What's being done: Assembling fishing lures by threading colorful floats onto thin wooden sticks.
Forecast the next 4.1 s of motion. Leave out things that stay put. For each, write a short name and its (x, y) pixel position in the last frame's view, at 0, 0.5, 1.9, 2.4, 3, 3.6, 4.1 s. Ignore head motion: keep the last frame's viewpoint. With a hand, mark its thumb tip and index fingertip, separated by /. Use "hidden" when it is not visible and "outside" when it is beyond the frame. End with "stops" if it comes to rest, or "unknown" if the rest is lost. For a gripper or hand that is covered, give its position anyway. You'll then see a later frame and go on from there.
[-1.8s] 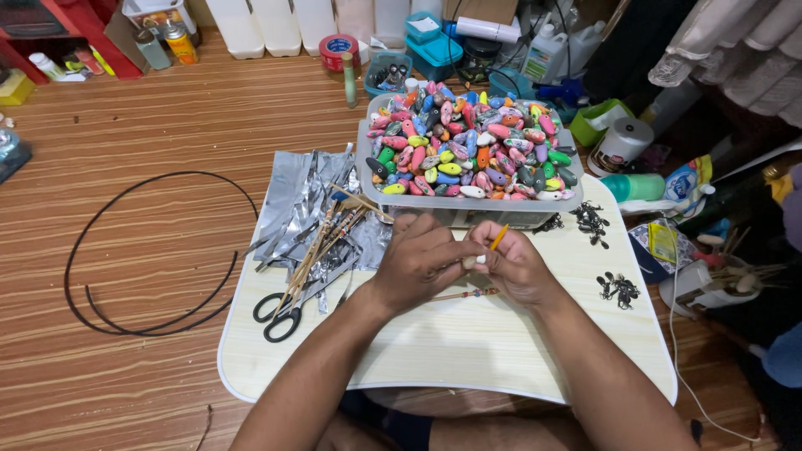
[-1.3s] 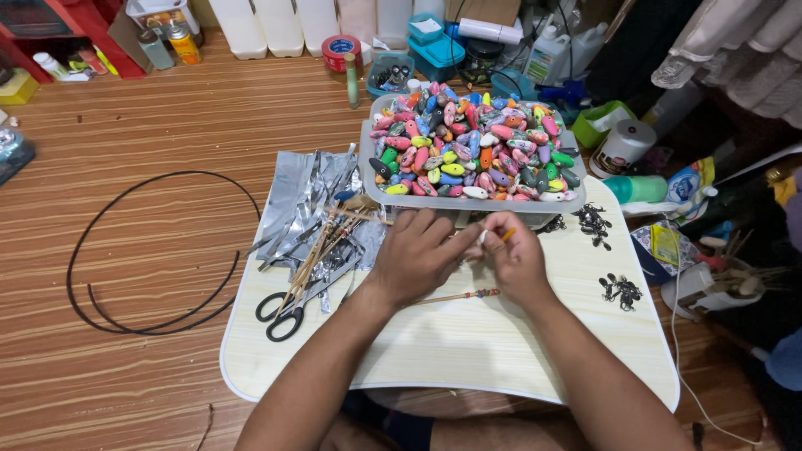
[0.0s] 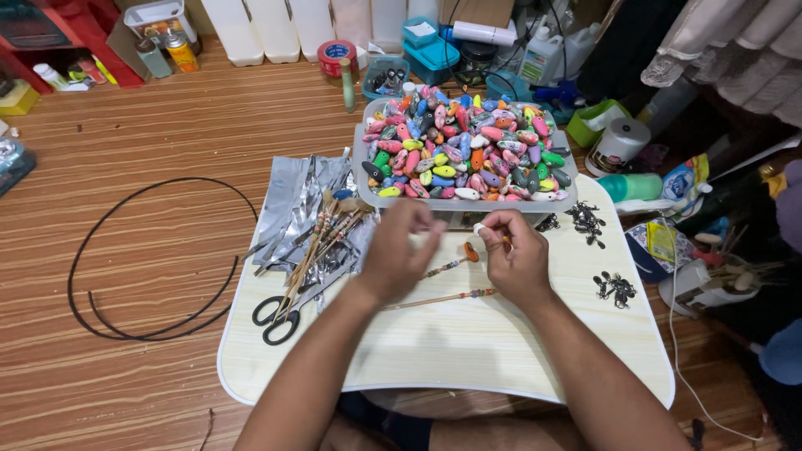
white patterned float: (480, 229) (464, 244) (467, 253) (465, 225) stops
left hand: (444, 228)/(431, 224) (472, 254)/(458, 238) (461, 253)/(461, 245) (455, 237)/(458, 218) (456, 232)/(462, 225) stops
right hand: (481, 226)/(484, 226) (468, 237)/(465, 237) (472, 246)/(466, 261) (472, 238)/(469, 222) (460, 241)/(466, 231) (456, 244)/(462, 212) (474, 231)/(475, 220)

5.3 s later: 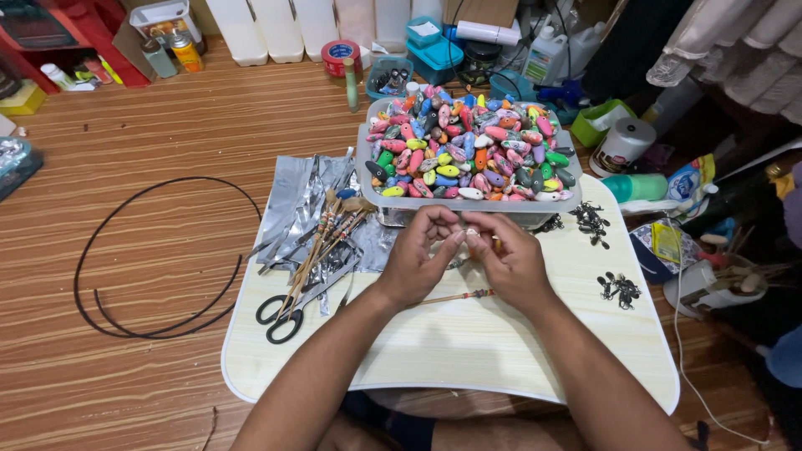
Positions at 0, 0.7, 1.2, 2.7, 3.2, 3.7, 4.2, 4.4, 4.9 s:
yellow-handled craft knife: (497, 244) (518, 242) (514, 237) (511, 246) (510, 245) (513, 243) (513, 244) (508, 249) (507, 251)
left hand: (460, 236)/(454, 218) (461, 235)/(463, 225) (459, 231)/(461, 220) (468, 239)/(467, 226) (468, 240)/(465, 228) (466, 237)/(460, 219) (458, 229)/(463, 216) (450, 224)/(460, 216) (461, 232)/(463, 213)
right hand: (471, 235)/(466, 217) (475, 235)/(482, 229) (477, 230)/(475, 224) (477, 231)/(472, 218) (480, 230)/(473, 223) (481, 227)/(480, 206) (477, 231)/(473, 217) (470, 239)/(464, 227) (467, 241)/(464, 232)

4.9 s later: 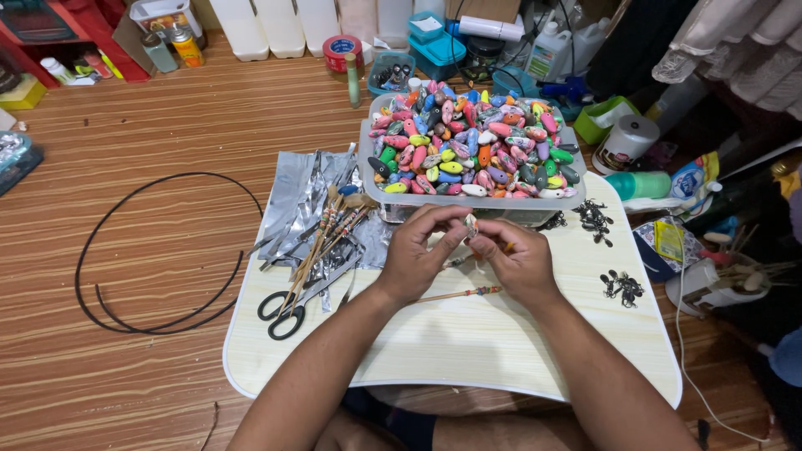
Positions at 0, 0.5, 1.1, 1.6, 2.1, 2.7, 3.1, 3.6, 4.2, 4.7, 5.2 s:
white patterned float: (471, 225) (470, 224) (472, 224) (479, 237) (475, 230) (479, 229) (473, 220) (436, 159) hidden hidden hidden
beaded wooden stick with orange float: (450, 264) (450, 264) (450, 264) (450, 264) (450, 264) (450, 264) (450, 264) (450, 264) (450, 264) (471, 239) (475, 222)
yellow-handled craft knife: (510, 248) (515, 242) (514, 242) (523, 238) (518, 237) (521, 233) (518, 237) (521, 238) (542, 222) (545, 223) (514, 221)
left hand: (464, 229)/(466, 210) (460, 225)/(469, 210) (471, 238)/(469, 211) (480, 254)/(485, 213) (478, 244)/(481, 209) (481, 249)/(481, 207) (471, 237)/(471, 203) (439, 167)/(440, 151) (472, 236)/(471, 228) (465, 254)/(469, 231) (468, 238)/(462, 197)
right hand: (470, 238)/(467, 229) (474, 227)/(475, 219) (477, 224)/(478, 220) (489, 223)/(486, 231) (486, 222)/(479, 228) (487, 222)/(481, 223) (485, 221)/(480, 217) (489, 218)/(493, 207) (535, 225)/(525, 198) (531, 210)/(531, 195) (481, 230)/(474, 225)

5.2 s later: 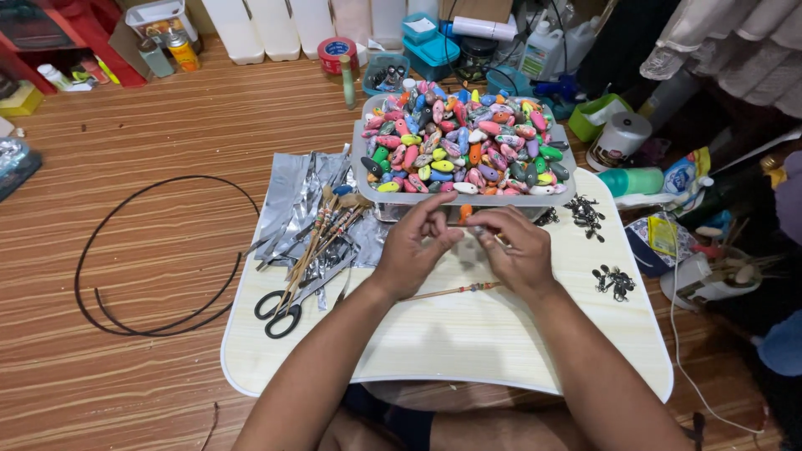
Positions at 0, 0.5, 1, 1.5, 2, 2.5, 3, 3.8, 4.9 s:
beaded wooden stick with orange float: (465, 218) (467, 181) (490, 181) (491, 195) (491, 219) (501, 228) (487, 201) (506, 225) (491, 277)
yellow-handled craft knife: (506, 217) (474, 215) (460, 224) (458, 228) (457, 224) (462, 228) (476, 231) (465, 233) (483, 235)
left hand: (461, 235)/(454, 195) (453, 224)/(444, 204) (461, 233)/(451, 214) (455, 233)/(451, 218) (451, 227)/(451, 210) (455, 233)/(460, 213) (457, 232)/(452, 213) (458, 234)/(465, 213) (459, 234)/(470, 218)
right hand: (473, 227)/(466, 222) (480, 221)/(466, 198) (465, 229)/(465, 224) (467, 227)/(459, 222) (466, 229)/(461, 224) (466, 231)/(461, 229) (462, 229)/(461, 223) (473, 236)/(476, 238) (470, 231)/(477, 223)

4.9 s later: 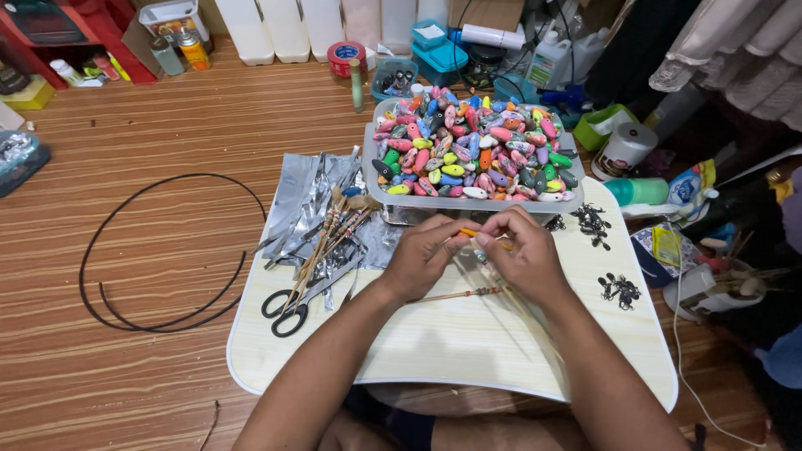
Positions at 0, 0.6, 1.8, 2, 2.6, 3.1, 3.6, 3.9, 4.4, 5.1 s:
beaded wooden stick with orange float: (501, 282) (493, 190) (520, 238) (504, 207) (461, 237) (493, 284) (498, 280) (519, 249) stops
yellow-handled craft knife: (491, 241) (471, 228) (479, 237) (485, 242) (473, 244) (489, 246) (466, 238) (495, 252) hidden hidden
left hand: (468, 238)/(479, 223) (465, 240)/(457, 214) (465, 236)/(468, 215) (467, 241)/(462, 217) (466, 243)/(476, 223) (460, 235)/(475, 216) (459, 228)/(471, 221) (466, 233)/(471, 228) (462, 234)/(467, 224) (464, 235)/(469, 220)
right hand: (478, 235)/(485, 228) (487, 232)/(483, 228) (476, 239)/(474, 231) (475, 238)/(466, 233) (482, 247)/(481, 246) (477, 243)/(474, 240) (477, 244)/(475, 250) (468, 248)/(479, 243) (474, 252)/(468, 247) (471, 243)/(473, 235)

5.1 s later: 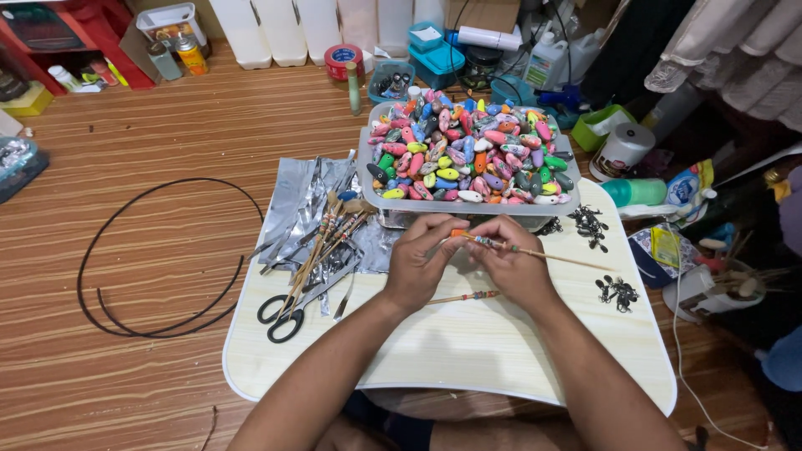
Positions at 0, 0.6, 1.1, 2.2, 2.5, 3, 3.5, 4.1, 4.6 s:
beaded wooden stick with orange float: (516, 249) (513, 253) (495, 288) (480, 273) (473, 276) (464, 239) (466, 237) (465, 236) (517, 241)
yellow-handled craft knife: hidden hidden hidden hidden hidden (472, 259) (477, 268) (476, 265) (490, 255)
left hand: (460, 238)/(465, 223) (465, 240)/(465, 221) (470, 258)/(476, 225) (455, 240)/(446, 224) (461, 247)/(453, 235) (457, 246)/(458, 233) (460, 242)/(463, 234) (465, 245)/(454, 242) (462, 263)/(448, 250)
right hand: (468, 246)/(470, 238) (469, 245)/(471, 231) (472, 240)/(474, 234) (454, 251)/(451, 220) (462, 256)/(459, 224) (459, 252)/(468, 236) (460, 254)/(480, 263) (456, 251)/(471, 259) (469, 256)/(469, 218)

